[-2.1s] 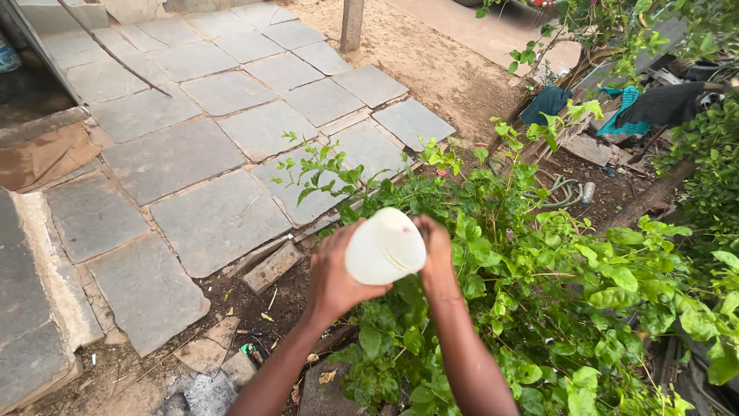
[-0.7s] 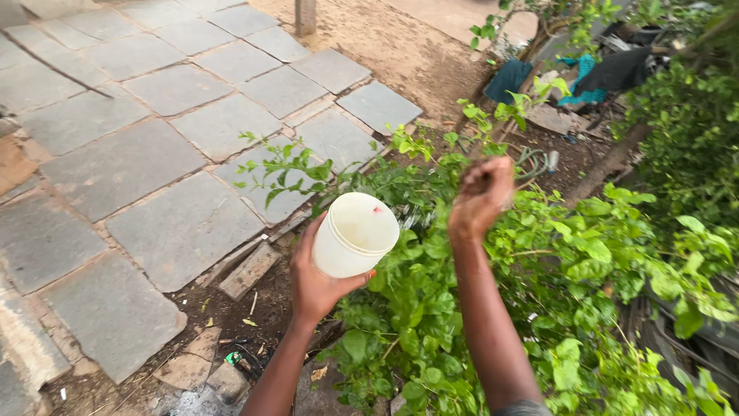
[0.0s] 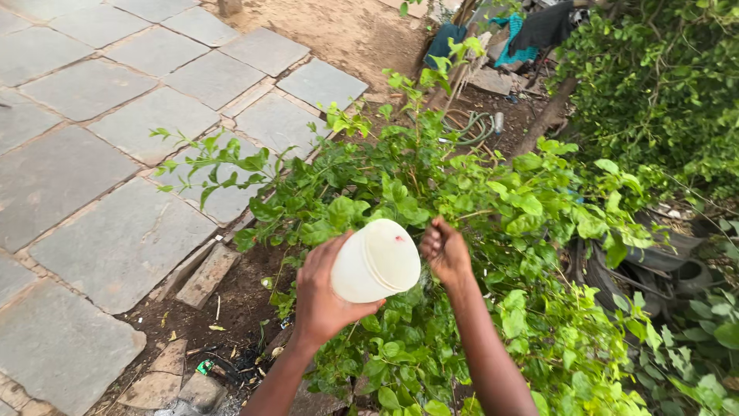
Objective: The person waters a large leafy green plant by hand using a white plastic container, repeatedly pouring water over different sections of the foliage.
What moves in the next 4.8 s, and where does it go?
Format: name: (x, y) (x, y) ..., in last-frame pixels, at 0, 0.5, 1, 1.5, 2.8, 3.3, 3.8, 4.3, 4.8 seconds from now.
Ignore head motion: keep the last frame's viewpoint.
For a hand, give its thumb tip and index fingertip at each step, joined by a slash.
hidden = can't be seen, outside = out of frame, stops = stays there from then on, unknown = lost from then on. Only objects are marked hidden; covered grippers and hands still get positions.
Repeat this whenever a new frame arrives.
white plastic container: (375, 261) (371, 269) (374, 296) (426, 305) (444, 280) (461, 297) (502, 297) (483, 296) (522, 324)
left hand: (379, 302)/(347, 233) (377, 311)/(346, 245) (381, 338)/(349, 269) (420, 348)/(403, 275) (452, 324)/(420, 254) (459, 339)/(439, 266) (494, 339)/(485, 266) (483, 339)/(465, 266) (512, 363)/(529, 299)
right hand: (439, 220)/(433, 225) (436, 227)/(438, 233) (453, 263)/(444, 257) (455, 279)/(451, 279) (566, 217)/(563, 227) (566, 242)/(559, 237) (554, 274)/(554, 279) (546, 273)/(541, 265) (545, 308)/(542, 305)

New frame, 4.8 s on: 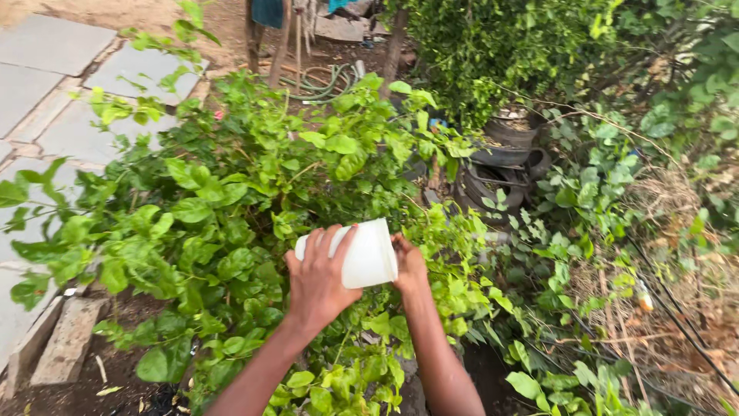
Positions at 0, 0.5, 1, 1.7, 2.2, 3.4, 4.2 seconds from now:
white plastic container: (353, 254) (369, 265) (386, 278) (297, 285) (253, 299) (214, 297) (87, 279)
left hand: (358, 292)/(350, 228) (377, 306)/(342, 241) (386, 315)/(385, 249) (312, 321)/(266, 263) (267, 336)/(242, 269) (234, 335)/(187, 269) (126, 303)/(36, 272)
right hand: (398, 232)/(394, 231) (466, 213)/(464, 207) (436, 256)/(431, 256) (383, 243)/(374, 234) (329, 259)/(323, 262) (339, 245)/(329, 249) (200, 151)/(194, 161)

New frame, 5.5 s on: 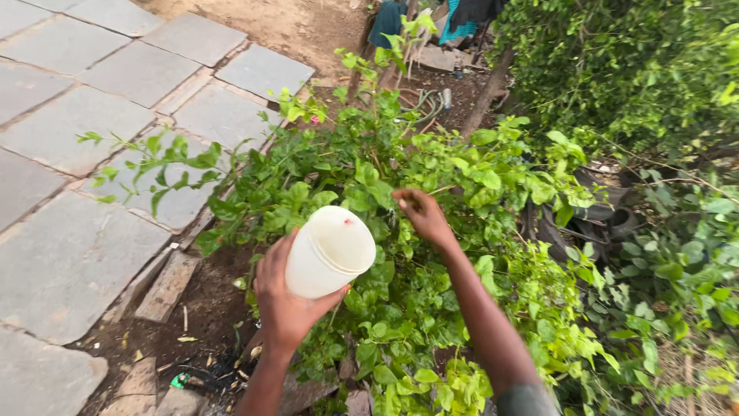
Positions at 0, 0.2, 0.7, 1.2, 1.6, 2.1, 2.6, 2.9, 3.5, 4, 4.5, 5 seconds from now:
white plastic container: (329, 252) (358, 264) (390, 217) (400, 245) (430, 245) (444, 218) (474, 246) (495, 246) (513, 260) (525, 284) (511, 286) (495, 308)
left hand: (344, 288)/(295, 231) (367, 302)/(341, 239) (399, 257)/(364, 196) (407, 281)/(376, 220) (422, 279)/(442, 218) (451, 257)/(420, 193) (470, 284)/(478, 219) (490, 278)/(512, 221) (509, 298)/(497, 229) (520, 318)/(544, 261) (507, 324)/(491, 253) (480, 336)/(524, 294)
right hand: (399, 200)/(396, 197) (418, 240)/(407, 238) (464, 160)/(459, 162) (462, 188)/(455, 183) (449, 240)/(438, 232) (582, 132)/(566, 128) (514, 239)/(508, 231) (514, 246)/(503, 233) (566, 260)/(568, 247) (539, 282)/(526, 268) (591, 276)/(582, 270) (508, 301)/(494, 289)

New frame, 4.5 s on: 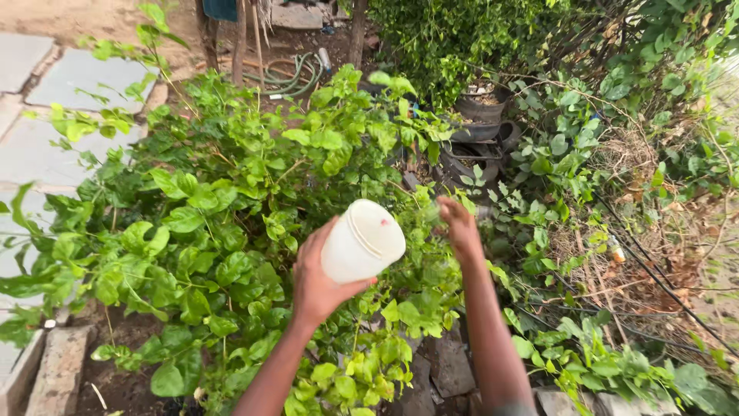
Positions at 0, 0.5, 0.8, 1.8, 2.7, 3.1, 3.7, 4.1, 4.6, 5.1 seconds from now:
white plastic container: (361, 243) (351, 271) (287, 266) (194, 277) (141, 259) (143, 242) (178, 250) (299, 270) (462, 336) outside
left hand: (370, 281)/(332, 218) (350, 302)/(368, 248) (299, 303)/(252, 246) (218, 299)/(193, 250) (170, 290)/(142, 232) (157, 264)/(151, 214) (207, 288)/(122, 237) (311, 312)/(269, 248) (436, 367)/(416, 285) (445, 359)/(435, 310)
right hand: (450, 201)/(444, 197) (393, 250)/(378, 244) (354, 221)/(346, 220) (279, 231)/(258, 227) (239, 210)/(220, 212) (226, 196)/(206, 198) (279, 173)/(272, 185) (340, 252)/(339, 245) (487, 365)/(496, 348) outside

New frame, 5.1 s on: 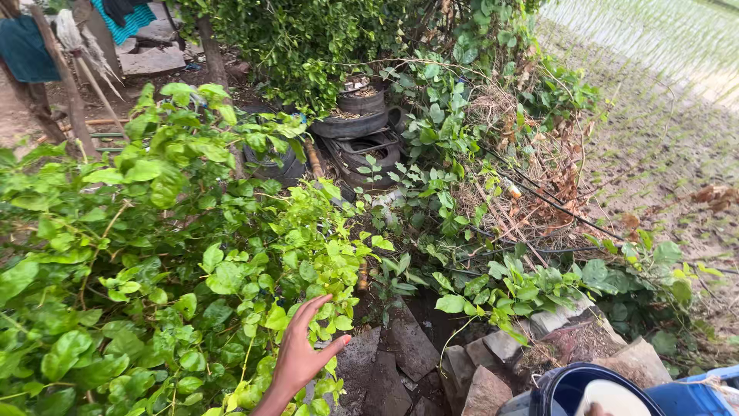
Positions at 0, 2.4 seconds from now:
left hand: (347, 339)/(327, 296) (354, 351)/(341, 312)

